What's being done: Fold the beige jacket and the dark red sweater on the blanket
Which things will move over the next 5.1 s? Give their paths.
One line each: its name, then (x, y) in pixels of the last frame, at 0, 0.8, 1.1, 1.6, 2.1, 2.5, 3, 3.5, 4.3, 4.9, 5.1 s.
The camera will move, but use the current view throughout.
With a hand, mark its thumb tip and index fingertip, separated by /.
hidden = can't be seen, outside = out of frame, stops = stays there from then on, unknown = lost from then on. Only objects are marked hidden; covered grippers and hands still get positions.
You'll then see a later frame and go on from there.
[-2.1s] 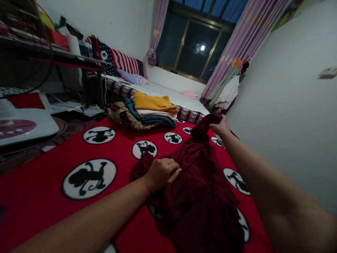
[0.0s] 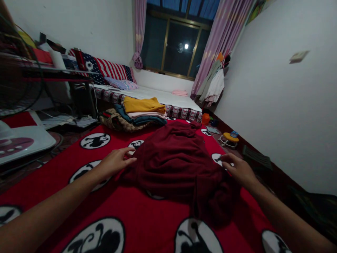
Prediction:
dark red sweater: (178, 167) (178, 167) (178, 167) (180, 160) (174, 164) (178, 160) (186, 165) (185, 151) (172, 138) (174, 137) (176, 144)
left hand: (137, 159)/(137, 152) (169, 159)/(167, 149) (169, 158)/(167, 149) (164, 148)/(161, 144) (154, 146)/(156, 141) (138, 136)/(141, 134) (151, 161)/(161, 155) (148, 151)/(153, 151) (143, 138)/(142, 139) (134, 132)/(134, 132) (133, 133)/(132, 134)
right hand: (221, 164)/(219, 162) (222, 160)/(218, 159) (197, 143)/(200, 133) (204, 135)/(204, 133) (163, 133)/(164, 133) (158, 138)/(158, 132) (214, 204)/(206, 170) (228, 164)/(214, 159) (198, 154)/(200, 156) (223, 147)/(223, 149) (222, 152)/(222, 159)

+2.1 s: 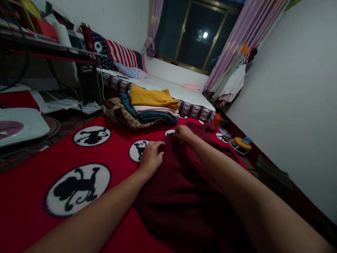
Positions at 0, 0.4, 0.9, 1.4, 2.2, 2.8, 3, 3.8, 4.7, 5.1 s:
dark red sweater: (187, 183) (192, 177) (201, 184) (205, 169) (184, 143) (188, 142) (188, 151) (187, 149) (194, 152) (202, 166)
left hand: (162, 150)/(165, 144) (143, 137)/(147, 133) (156, 170)/(169, 164) (155, 161)/(160, 161) (149, 139)/(148, 139) (139, 131)/(139, 130) (137, 132)/(137, 131) (143, 135)/(143, 134) stops
right hand: (173, 134)/(174, 133) (167, 140)/(167, 133) outside/(231, 198) (278, 206)/(250, 190) (216, 169)/(217, 171) (253, 166)/(251, 167) (250, 171)/(246, 178) (235, 159)/(231, 152) outside (291, 195)/(292, 188)

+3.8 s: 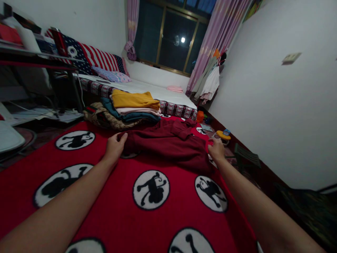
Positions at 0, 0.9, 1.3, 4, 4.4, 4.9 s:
dark red sweater: (170, 142) (172, 142) (179, 152) (172, 177) (174, 183) (172, 179)
right hand: (209, 146)/(207, 141) (266, 133)/(263, 130) (239, 161)/(241, 157) (229, 214)/(227, 218) (209, 169)/(207, 161) (205, 159)/(210, 165)

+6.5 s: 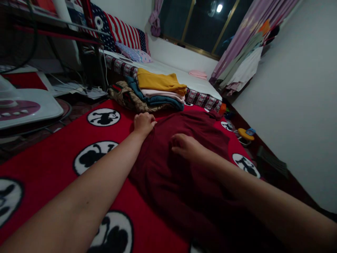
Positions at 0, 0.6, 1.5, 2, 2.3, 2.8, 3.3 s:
dark red sweater: (184, 172) (193, 162) (194, 170) (186, 161) (188, 167) stops
left hand: (156, 122)/(154, 122) (182, 171)/(187, 155) (183, 176)/(189, 158) (173, 143)/(168, 129) (177, 145)/(177, 135) (177, 127)/(175, 121) (175, 148)/(175, 133)
right hand: (173, 149)/(170, 141) (195, 220)/(190, 196) (229, 144)/(229, 138) (225, 132)/(225, 131) (203, 129)/(207, 121) (210, 132)/(212, 127) (225, 153)/(227, 150)

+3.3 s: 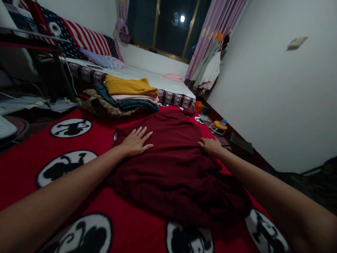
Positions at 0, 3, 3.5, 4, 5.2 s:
dark red sweater: (173, 165) (175, 143) (166, 142) (163, 142) (168, 145)
left hand: (153, 145)/(152, 132) (126, 149)/(122, 148) (125, 148)/(122, 145) (154, 142)/(147, 142) (141, 167)/(149, 160)
right hand: (198, 142)/(200, 139) (233, 145)/(230, 146) (213, 144)/(209, 141) (178, 131)/(182, 132) (209, 154)/(206, 151)

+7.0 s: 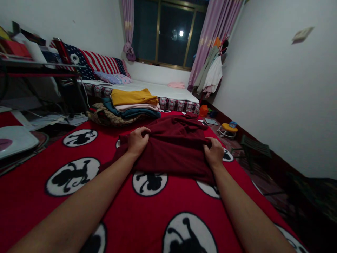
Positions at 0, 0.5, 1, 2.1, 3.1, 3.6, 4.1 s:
dark red sweater: (171, 148) (168, 147) (170, 149) (164, 151) (174, 161) (174, 161) (166, 149)
left hand: (148, 135)/(152, 133) (168, 172)/(172, 165) (153, 175)/(161, 179) (135, 160)/(132, 153) (174, 146)/(177, 141) (177, 147)/(177, 140) (154, 136)/(157, 130)
right hand: (205, 144)/(205, 138) (201, 145)/(206, 139) (212, 142)/(212, 142) (190, 149)/(188, 148) (193, 126)/(191, 121) (198, 100)/(198, 99) (172, 163)/(173, 165)

